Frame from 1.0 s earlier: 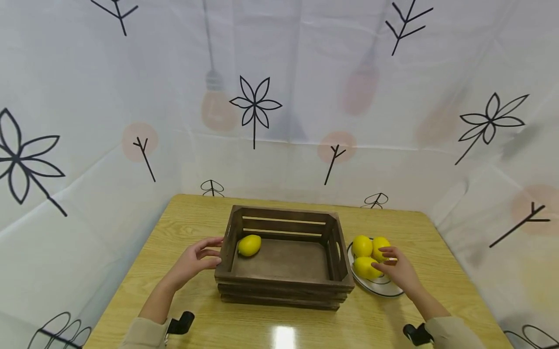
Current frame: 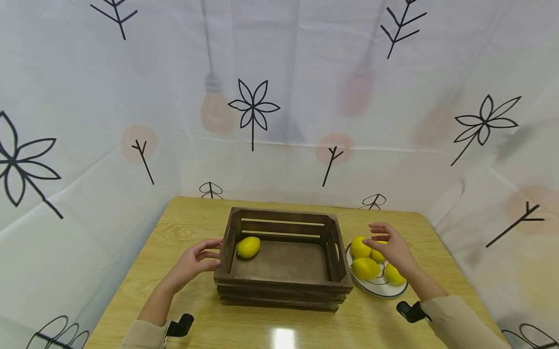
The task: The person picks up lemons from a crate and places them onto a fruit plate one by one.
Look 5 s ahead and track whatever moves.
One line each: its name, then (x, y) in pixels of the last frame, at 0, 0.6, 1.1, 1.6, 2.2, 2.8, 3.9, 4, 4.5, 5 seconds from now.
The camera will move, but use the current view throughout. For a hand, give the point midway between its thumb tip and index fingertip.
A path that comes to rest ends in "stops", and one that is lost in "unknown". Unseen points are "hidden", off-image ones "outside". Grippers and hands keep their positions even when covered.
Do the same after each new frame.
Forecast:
right hand: (375, 233) (364, 219) (346, 212) (328, 207) (309, 203) (290, 207) (260, 232) (259, 235) (260, 242) (258, 250)

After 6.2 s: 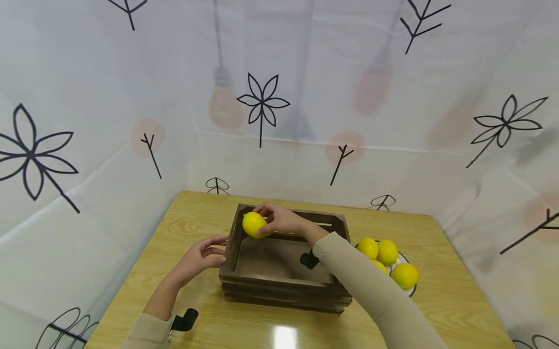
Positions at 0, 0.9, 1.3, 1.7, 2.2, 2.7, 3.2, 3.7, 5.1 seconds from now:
yellow lemon: (255, 225) (278, 208) (294, 206) (309, 207) (329, 216) (348, 223) (365, 233) (377, 248) (390, 285)
right hand: (262, 225) (285, 207) (303, 203) (319, 204) (339, 212) (358, 220) (376, 231) (389, 247) (404, 284)

